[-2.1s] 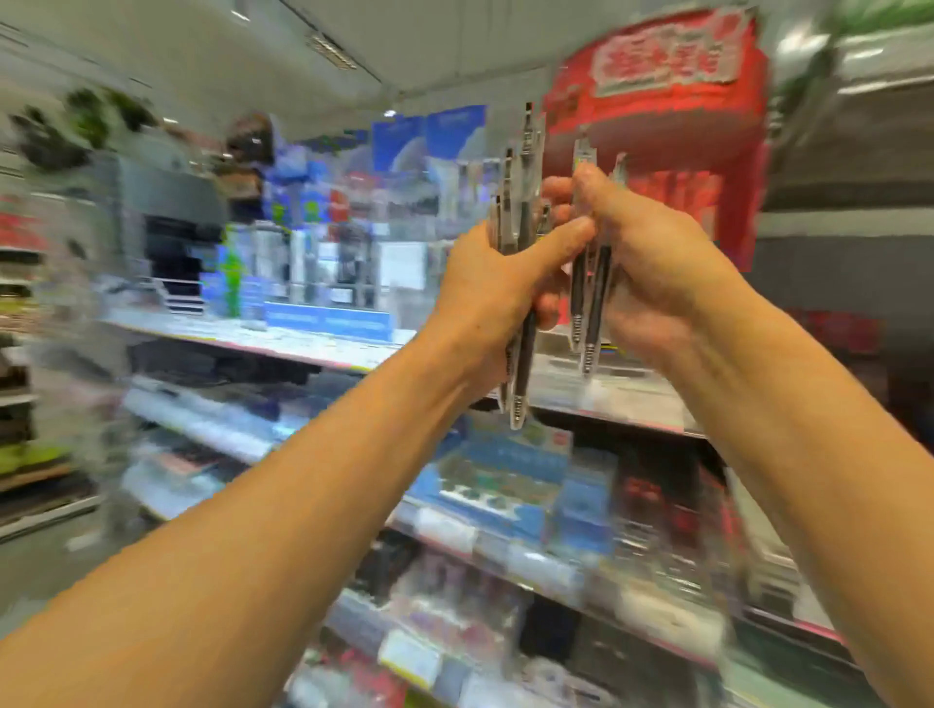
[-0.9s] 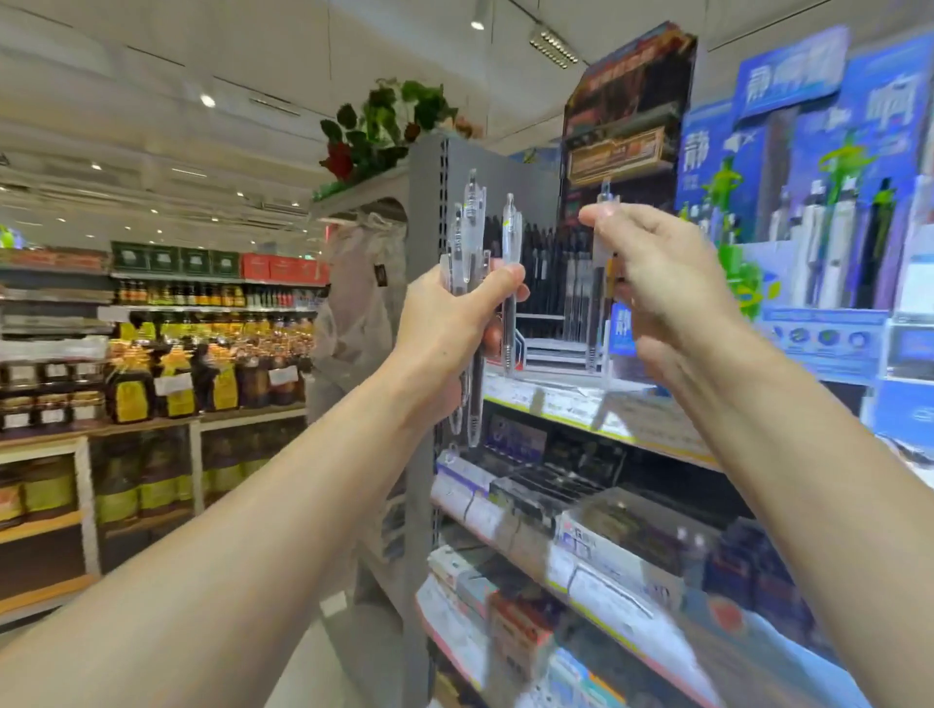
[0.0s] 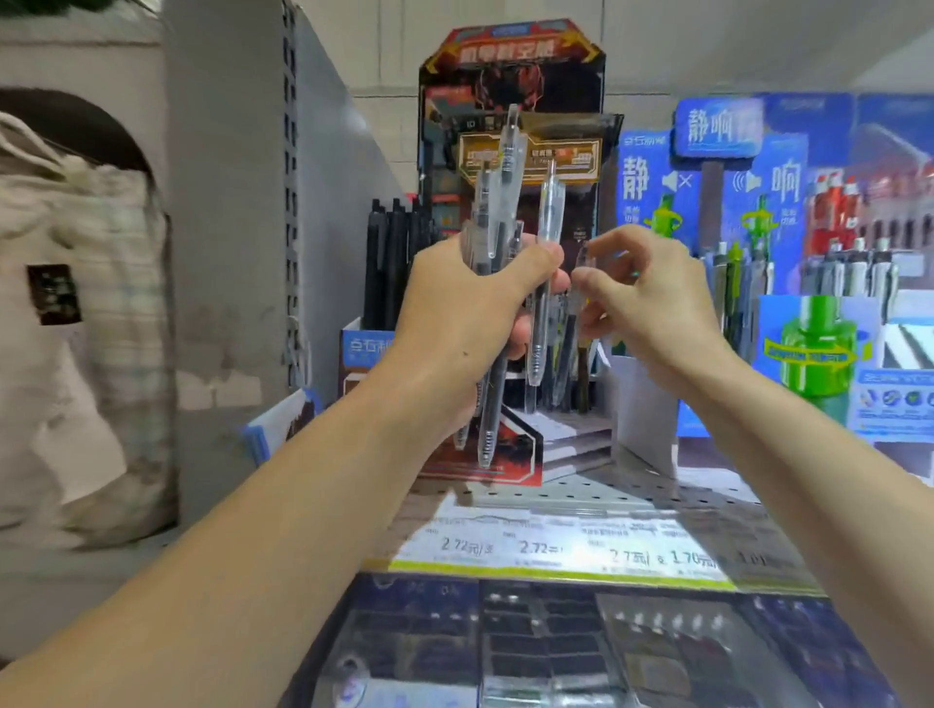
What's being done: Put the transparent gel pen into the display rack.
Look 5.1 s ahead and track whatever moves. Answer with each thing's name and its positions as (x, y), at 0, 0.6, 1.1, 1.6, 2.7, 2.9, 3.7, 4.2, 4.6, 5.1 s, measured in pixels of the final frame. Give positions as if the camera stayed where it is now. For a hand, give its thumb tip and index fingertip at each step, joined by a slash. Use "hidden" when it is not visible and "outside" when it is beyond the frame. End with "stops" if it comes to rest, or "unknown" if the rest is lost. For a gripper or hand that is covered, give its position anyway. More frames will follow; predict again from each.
bunch of transparent gel pens: (493, 292) (493, 319) (508, 327) (523, 334) (512, 279) (513, 280) (523, 279) (516, 299) (526, 307) (522, 306)
transparent gel pen: (571, 321) (569, 346) hidden hidden hidden hidden hidden hidden hidden hidden
transparent gel pen: (544, 274) (537, 303) (556, 307) (579, 303) (567, 350) (567, 350) (597, 320) (589, 334) (585, 347) (572, 348)
left hand: (548, 249)/(543, 258) (542, 276)/(534, 276) (556, 281)/(555, 285) (572, 274)/(565, 285) (546, 213)/(553, 245) (547, 209)/(546, 221) (567, 209)/(553, 231) (534, 238)/(540, 250) (546, 249)/(551, 260) (548, 244)/(556, 251)
right hand: (577, 270)/(584, 258) (552, 302)/(568, 295) (554, 293)/(572, 290) (589, 247)/(577, 273) (568, 312)/(585, 332) (563, 313)/(583, 340) (592, 288)/(597, 297) (588, 314)/(604, 310) (583, 335)/(613, 342) (572, 307)/(615, 322)

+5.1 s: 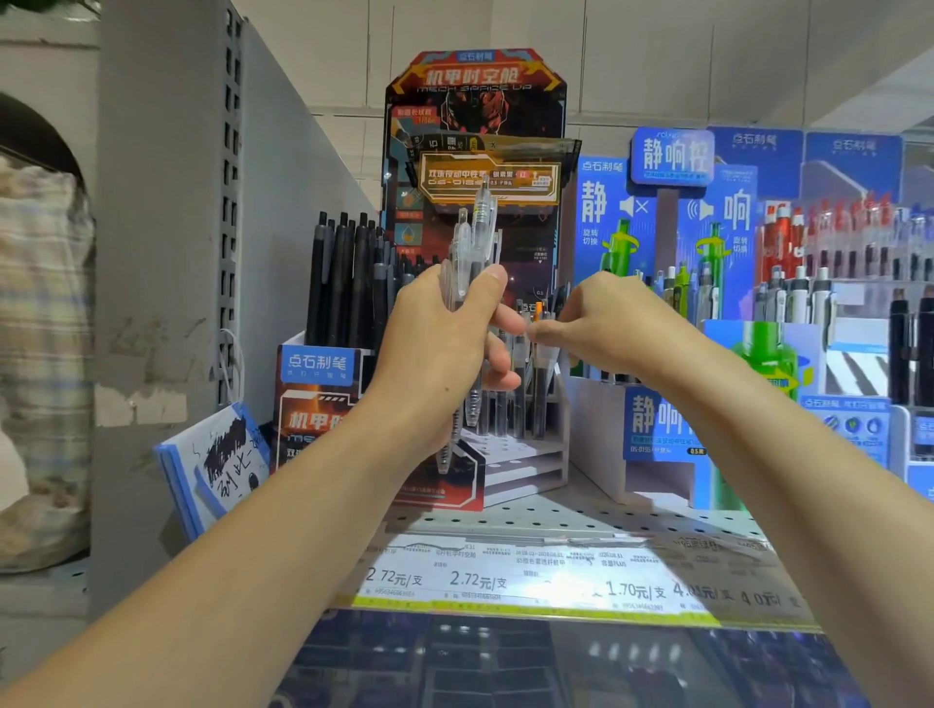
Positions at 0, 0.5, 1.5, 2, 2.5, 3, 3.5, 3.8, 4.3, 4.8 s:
bunch of transparent gel pens: (467, 324) (437, 317) (456, 318) (481, 335) (452, 337) (453, 337) (447, 348) (456, 356) (446, 343) (440, 344)
transparent gel pen: (525, 368) (519, 341) (488, 362) hidden hidden hidden hidden hidden hidden hidden
transparent gel pen: hidden hidden hidden (512, 346) (525, 352) (512, 361) (502, 370) hidden hidden hidden
transparent gel pen: hidden hidden hidden hidden hidden hidden (475, 307) (491, 319) (537, 346) (528, 359)
left hand: (491, 262)/(501, 270) (461, 258)/(466, 267) (484, 258)/(485, 271) (516, 293)/(521, 296) (480, 266)/(483, 279) (471, 262)/(475, 277) (477, 270)/(479, 269) (497, 284)/(508, 288) (478, 273)/(486, 311) (463, 272)/(469, 292)
right hand: (525, 327)/(569, 343) (514, 293)/(530, 316) (470, 327)/(501, 364) (512, 287)/(505, 301) (536, 296)/(533, 311) (516, 315)/(521, 329) (501, 325)/(522, 347) (521, 262)/(507, 279) (544, 305)/(545, 322) (531, 327)/(533, 341)

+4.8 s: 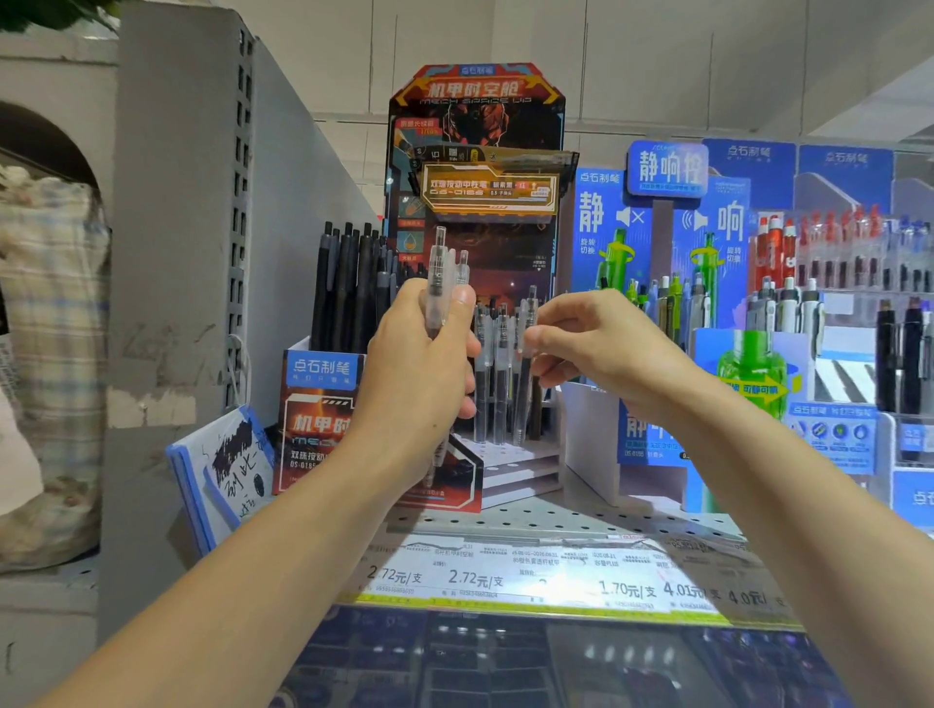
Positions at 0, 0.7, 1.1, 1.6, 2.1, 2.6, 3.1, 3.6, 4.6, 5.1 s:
bunch of transparent gel pens: (441, 350) (444, 358) (448, 356) (406, 348) (385, 346) (399, 359) (433, 398) hidden hidden hidden
transparent gel pen: hidden (463, 368) (501, 352) (503, 358) (486, 371) (481, 374) hidden hidden hidden hidden
transparent gel pen: hidden hidden hidden hidden hidden hidden hidden (481, 355) (502, 377) (502, 377)
transparent gel pen: hidden hidden hidden hidden hidden hidden hidden (448, 375) (445, 349) (471, 349)
left hand: (463, 282)/(469, 301) (475, 284)/(482, 307) (485, 285)/(497, 298) (436, 262)/(431, 302) (401, 244)/(406, 274) (429, 279)/(434, 315) (466, 354)/(472, 352) (503, 312)/(511, 329) (462, 290)/(495, 295) (490, 298)/(521, 275)
right hand: (529, 335)/(531, 348) (518, 340)/(532, 348) (487, 277)/(475, 303) (516, 287)/(516, 312) (478, 308)/(504, 335) (477, 319)/(497, 337) (477, 287)/(469, 288) (519, 269)/(511, 272) (518, 301)/(506, 297) (518, 262)/(504, 283)

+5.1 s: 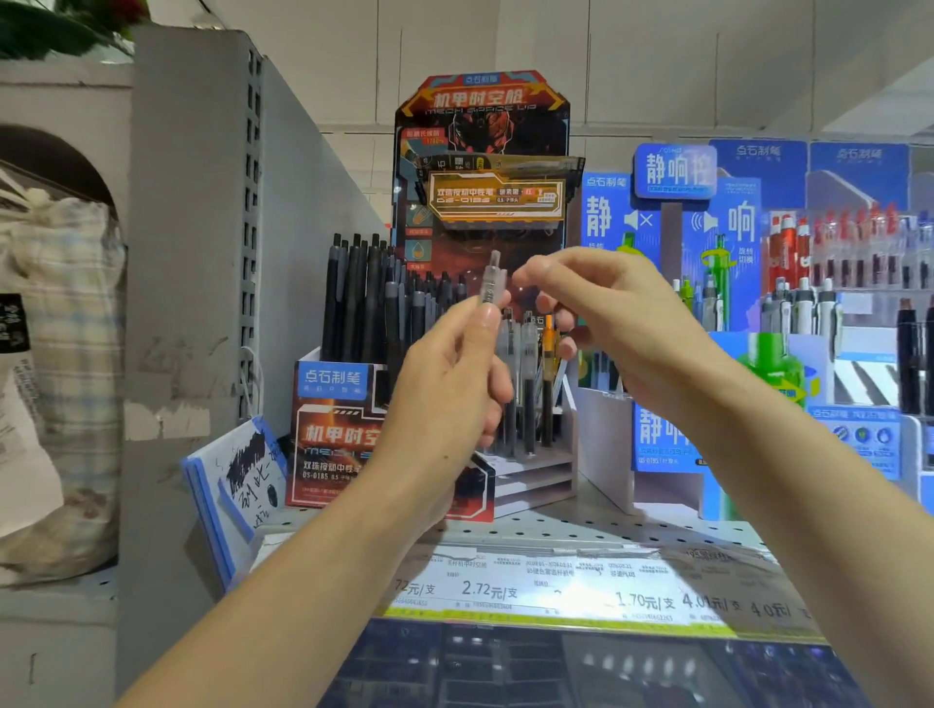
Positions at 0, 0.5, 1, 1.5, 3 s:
transparent gel pen: (480, 358) (570, 345) (549, 362) (541, 375) (530, 389)
left hand: (499, 306)/(529, 282) (557, 428)/(547, 393) (562, 530)/(562, 543) (567, 524)/(560, 542) (583, 499)/(553, 531)
right hand: (525, 269)/(512, 290) (587, 266)/(569, 278) (558, 303)/(550, 308) (544, 321)/(537, 328) (506, 317)/(495, 300)

